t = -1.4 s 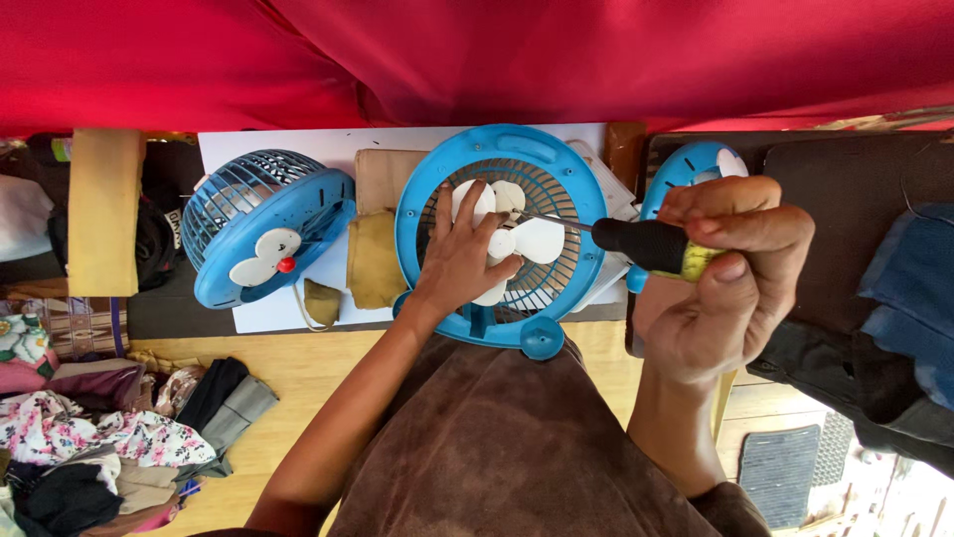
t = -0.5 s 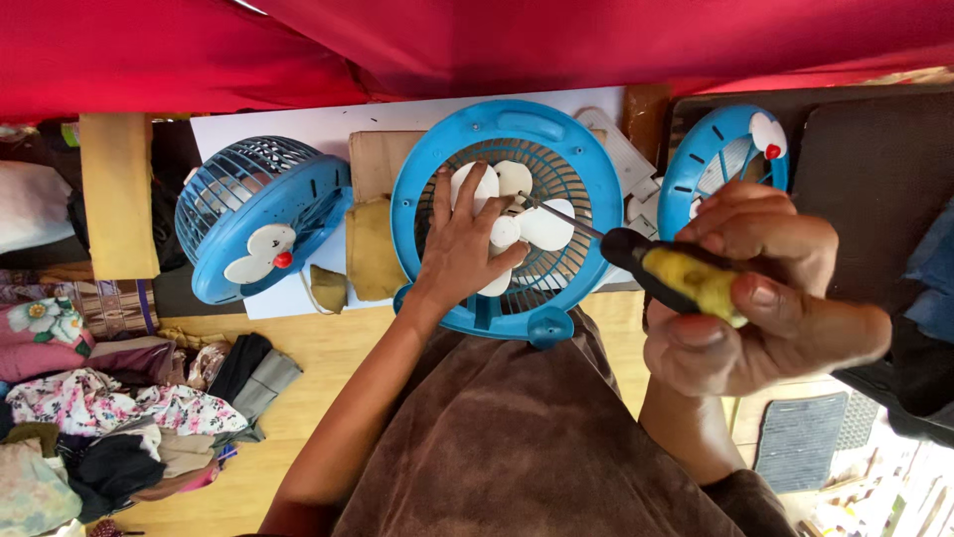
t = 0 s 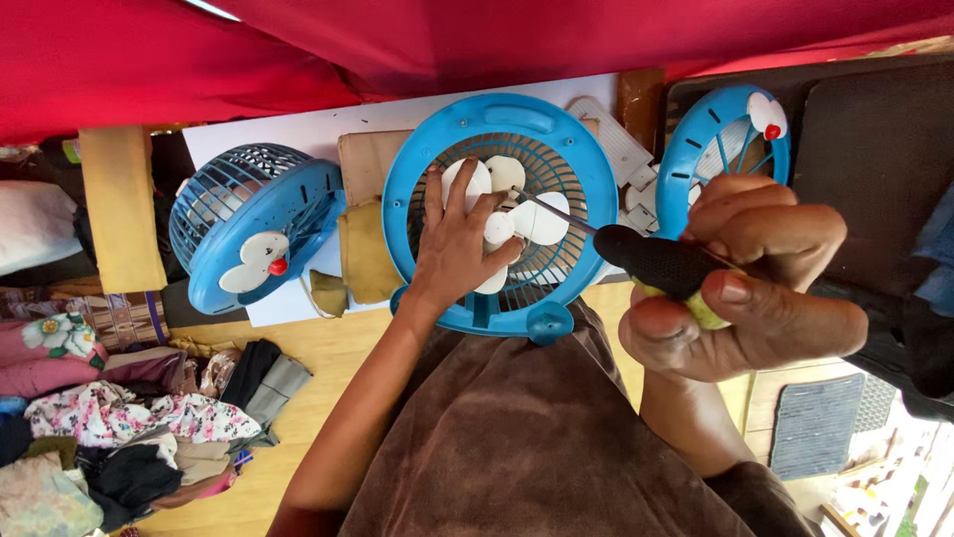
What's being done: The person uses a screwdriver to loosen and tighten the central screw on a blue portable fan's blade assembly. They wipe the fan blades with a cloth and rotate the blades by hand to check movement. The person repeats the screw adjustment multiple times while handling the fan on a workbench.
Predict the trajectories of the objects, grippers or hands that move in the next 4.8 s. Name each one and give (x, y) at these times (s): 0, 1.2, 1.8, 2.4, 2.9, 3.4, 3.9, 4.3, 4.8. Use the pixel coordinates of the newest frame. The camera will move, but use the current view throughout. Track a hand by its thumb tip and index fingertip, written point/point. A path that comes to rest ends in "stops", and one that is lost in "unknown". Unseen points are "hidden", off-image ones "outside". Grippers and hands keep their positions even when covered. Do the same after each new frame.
right hand: (647, 334)/(731, 274) (662, 293)/(694, 284) (696, 307)/(721, 264) (767, 334)/(748, 274) (673, 341)/(767, 296) (770, 354)/(743, 276) (774, 339)/(737, 273) (766, 330)/(768, 271) (659, 341)/(768, 298)

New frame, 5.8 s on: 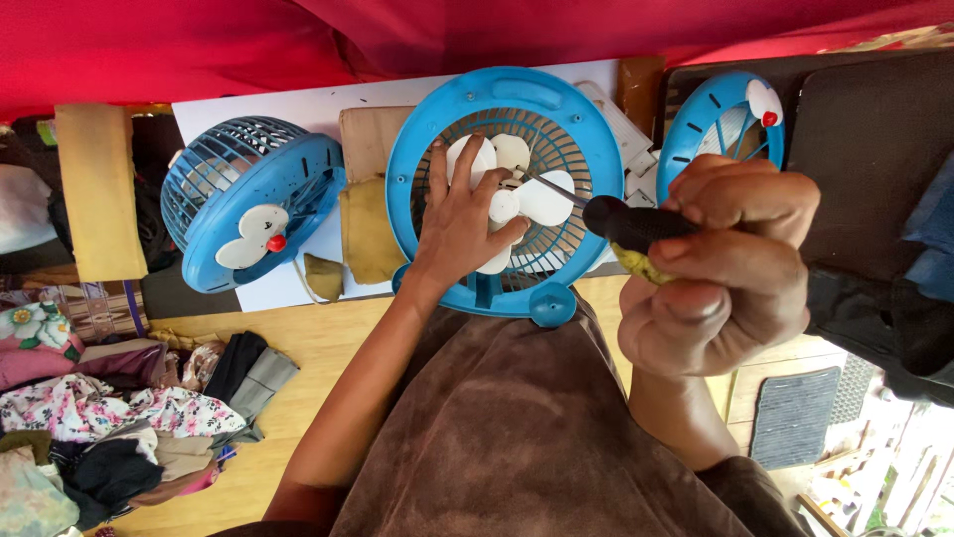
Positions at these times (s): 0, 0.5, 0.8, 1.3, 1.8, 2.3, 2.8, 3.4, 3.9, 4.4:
left hand: (522, 226)/(507, 178) (524, 227)/(504, 183) (526, 229)/(508, 180) (531, 243)/(503, 177) (521, 228)/(510, 186) (523, 222)/(518, 185) (524, 225)/(517, 191) (547, 218)/(526, 183) (545, 235)/(523, 179) (530, 231)/(522, 183)
right hand: (701, 308)/(681, 250) (786, 235)/(786, 208) (764, 258)/(749, 212) (761, 267)/(799, 218) (798, 247)/(783, 224) (764, 292)/(751, 248) (802, 265)/(779, 212) (648, 260)/(767, 239) (693, 257)/(809, 216) (760, 317)/(775, 251)

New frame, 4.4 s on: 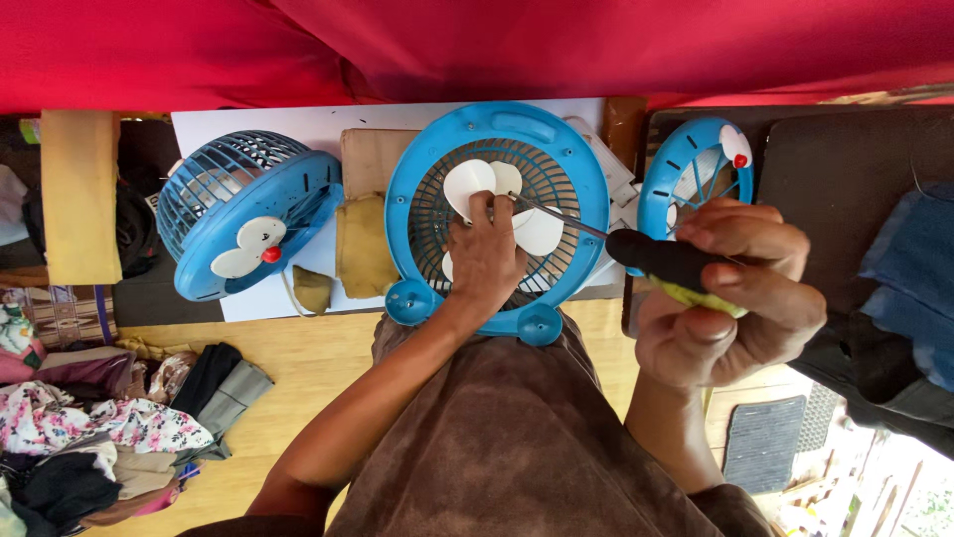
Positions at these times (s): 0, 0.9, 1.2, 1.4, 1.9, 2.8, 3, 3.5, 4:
right hand: (714, 335)/(731, 276) (765, 281)/(786, 257) (714, 295)/(763, 261) (759, 254)/(745, 226) (735, 315)/(707, 273) (780, 277)/(740, 245) (802, 337)/(722, 277) (758, 295)/(745, 234) (737, 318)/(762, 273)

